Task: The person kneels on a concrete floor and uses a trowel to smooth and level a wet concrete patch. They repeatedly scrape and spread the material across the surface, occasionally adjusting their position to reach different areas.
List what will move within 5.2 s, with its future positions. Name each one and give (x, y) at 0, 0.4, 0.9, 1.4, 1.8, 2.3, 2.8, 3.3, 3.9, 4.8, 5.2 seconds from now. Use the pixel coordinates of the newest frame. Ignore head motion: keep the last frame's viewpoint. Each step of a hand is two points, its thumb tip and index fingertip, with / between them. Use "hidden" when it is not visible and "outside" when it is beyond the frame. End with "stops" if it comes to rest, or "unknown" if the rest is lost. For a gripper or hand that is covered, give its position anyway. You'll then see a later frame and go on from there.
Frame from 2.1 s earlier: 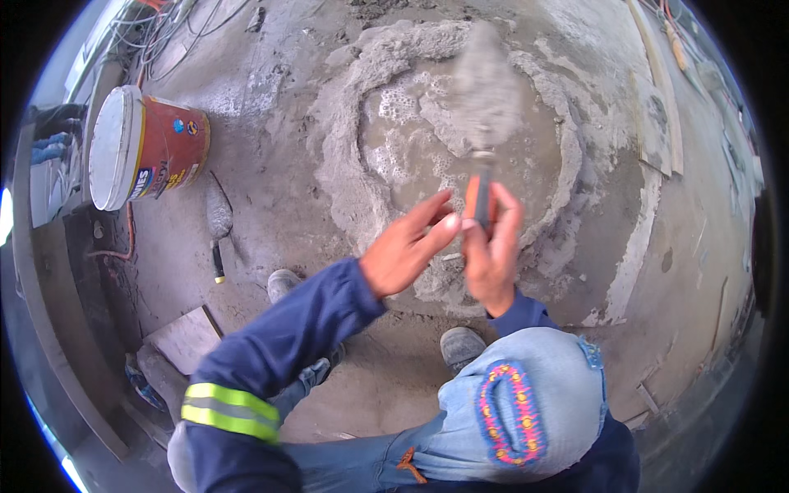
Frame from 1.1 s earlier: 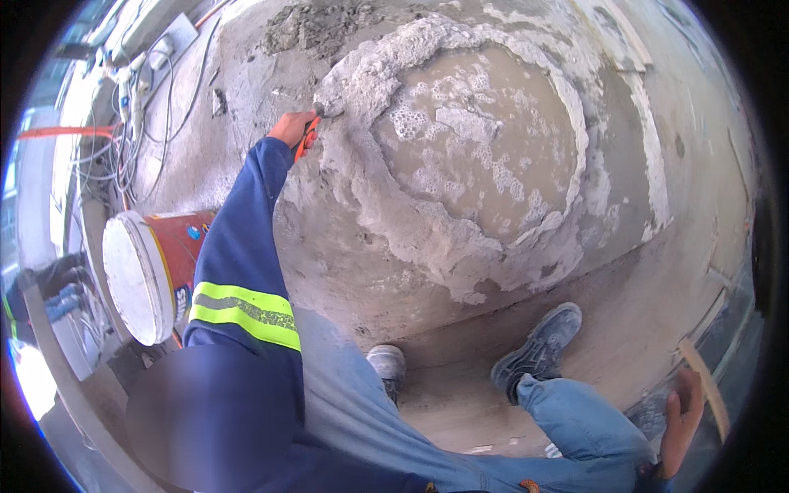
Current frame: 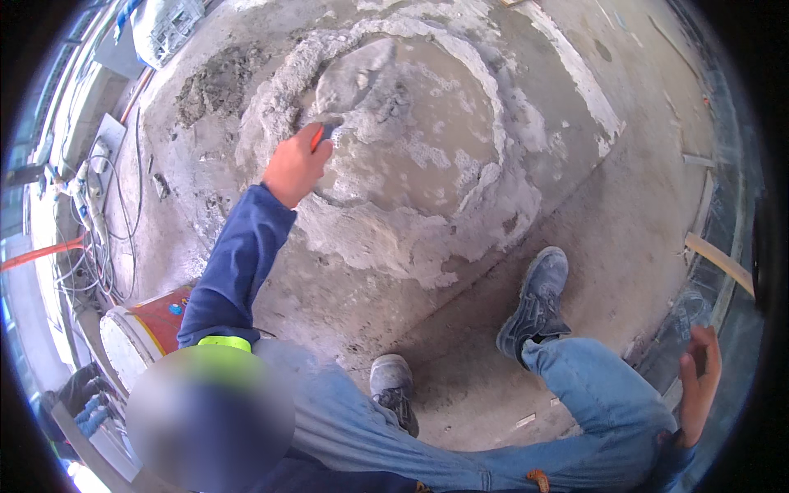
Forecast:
trowel with orange and grey handle: (338, 101) (295, 93) (246, 132) (243, 132) (314, 113) (255, 78) (251, 82) (281, 82) (326, 112) (366, 3) (341, 22)
left hand: (329, 142)/(325, 129) (294, 137)/(284, 118) (242, 134)/(245, 148) (228, 149)/(236, 153) (289, 155)/(287, 155) (247, 105)/(242, 99) (246, 89)/(242, 105) (256, 96)/(254, 102) (308, 149)/(307, 130) (159, 341)/(133, 334) (155, 343)/(128, 329)
right hand: (686, 354)/(694, 332) (688, 349)/(693, 327) (689, 346)/(695, 322) (689, 350)/(695, 328) (686, 351)/(692, 329) (687, 345)/(692, 325) (692, 328)/(692, 306) (688, 341)/(693, 320) (633, 355)/(641, 330) (392, 5)/outside (368, 7)/(385, 6)

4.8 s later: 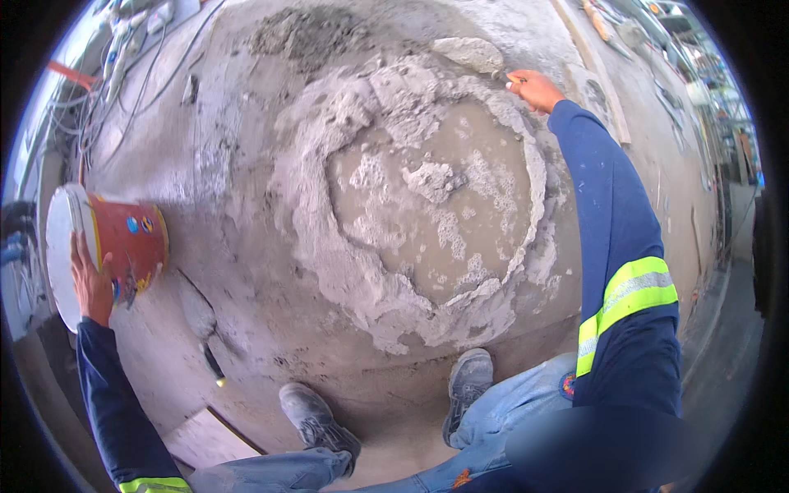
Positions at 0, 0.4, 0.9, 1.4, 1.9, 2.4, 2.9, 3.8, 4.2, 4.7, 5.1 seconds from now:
trowel with orange and grey handle: (488, 64) (458, 65) (498, 110) (469, 252) (389, 386) (403, 319) (431, 292) (478, 268) (454, 368) (433, 330) (428, 321)
left hand: (99, 248)/(78, 225) (94, 246)/(76, 217) (91, 253)/(85, 219) (90, 238)/(83, 212) stops
right hand: (509, 84)/(510, 75) (490, 71)/(504, 81) (538, 142)/(541, 112) (488, 324)/(506, 288) (416, 418)/(420, 399) (434, 350)/(441, 331) (471, 335)/(480, 301) (504, 295)/(491, 280) (491, 392)/(496, 371) (477, 349)/(483, 323) (471, 354)/(477, 332)

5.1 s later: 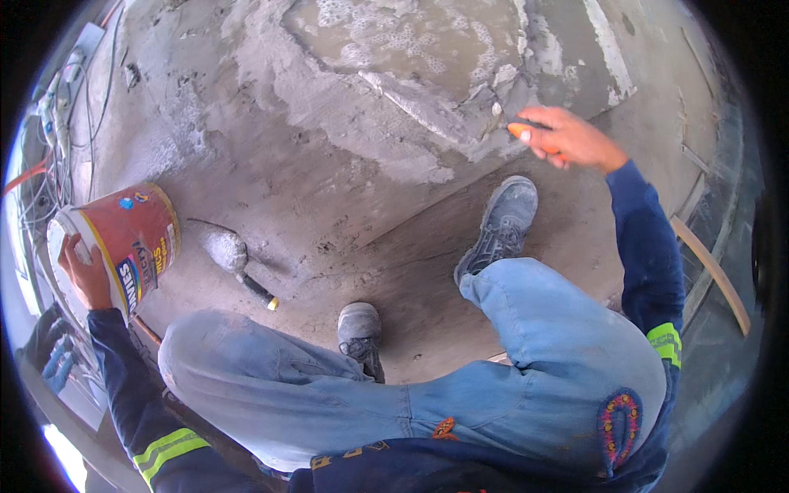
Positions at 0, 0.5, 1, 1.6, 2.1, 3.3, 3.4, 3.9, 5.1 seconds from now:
trowel with orange and grey handle: (459, 121) (350, 167) (370, 132) (405, 36) outside (455, 16) outside (447, 17) (432, 24)
right hand: (520, 134)/(516, 120) (393, 185)/(394, 171) (418, 155)/(417, 135) (443, 50)/(454, 70) (547, 38)/(554, 18) (479, 41)/(473, 30) (474, 40)/(471, 15) (501, 72)/(475, 33) (475, 69)/(468, 42)

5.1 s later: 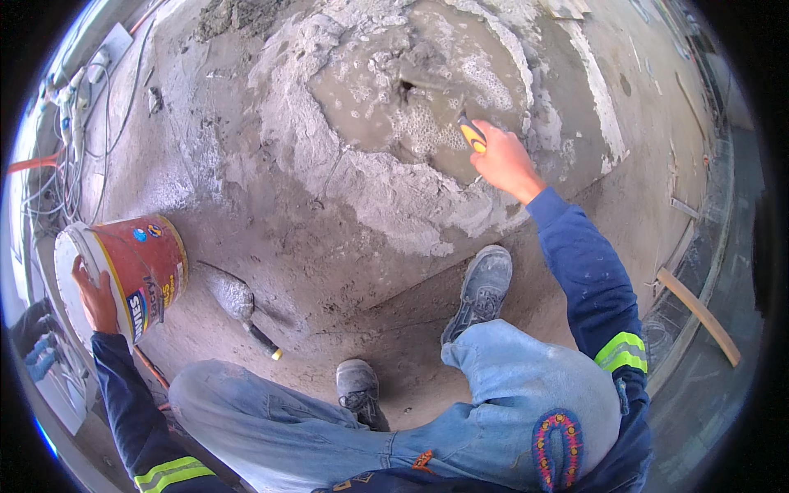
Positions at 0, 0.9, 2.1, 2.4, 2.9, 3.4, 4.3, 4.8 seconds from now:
trowel with orange and grey handle: (446, 104) (422, 53) (502, 130) (456, 113) (467, 90) (463, 72) (472, 170) (528, 225)
right hand: (482, 151)/(477, 122) (464, 72)/(458, 56) (520, 155)/(516, 158) (481, 132)/(474, 138) (472, 123)/(471, 121) (487, 121)/(490, 91) (483, 227)/(491, 198) (508, 240)/(507, 240)

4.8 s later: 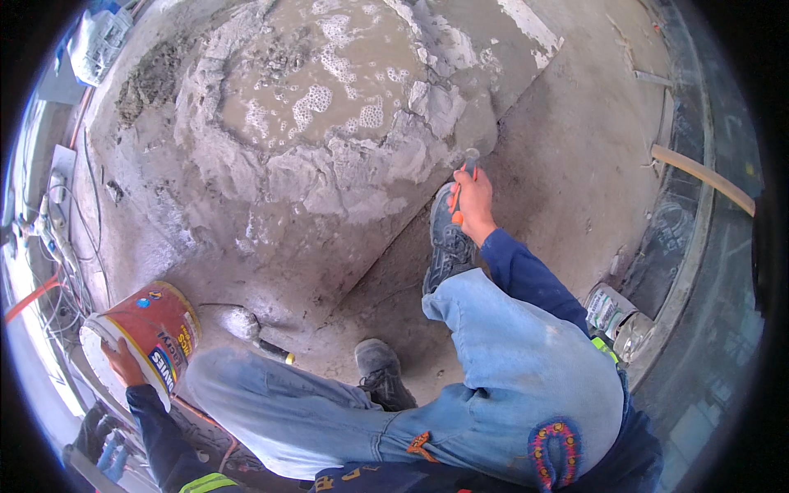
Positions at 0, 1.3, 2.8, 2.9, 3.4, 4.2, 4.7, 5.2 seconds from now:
trowel with orange and grey handle: (472, 150) (384, 28) (349, 121) (346, 99) (259, 198) (279, 157) (287, 151) (376, 88)
right hand: (457, 172)/(458, 173) (413, 75)/(410, 40) (388, 121)/(386, 116) (383, 104)/(380, 106) (296, 228)/(307, 211) (306, 166)/(303, 173) (331, 186)/(335, 176) (410, 101)/(415, 104)

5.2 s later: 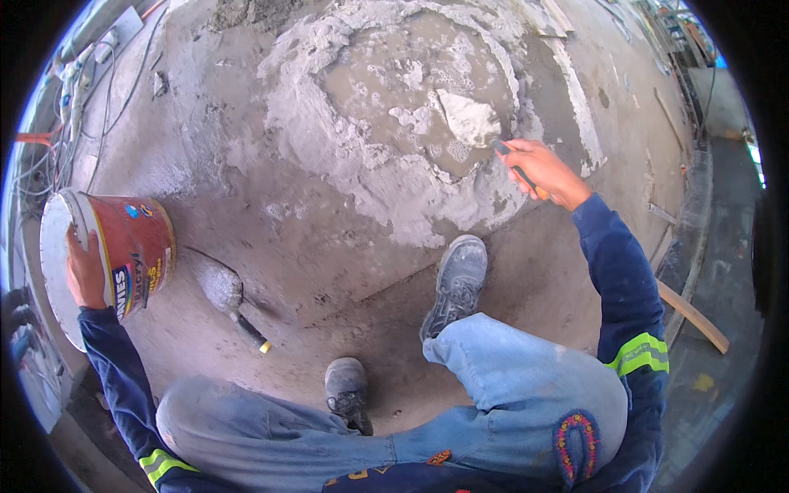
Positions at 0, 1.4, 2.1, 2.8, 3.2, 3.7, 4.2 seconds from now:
trowel with orange and grey handle: (487, 136) (487, 73) (481, 77) (449, 63) (467, 92) (521, 118) (519, 173)
right hand: (509, 160)/(510, 164) (533, 108)/(523, 83) (511, 122)/(504, 99) (474, 95)/(465, 84) (498, 145)/(490, 114) (508, 164)/(512, 148) (521, 184)/(517, 192)

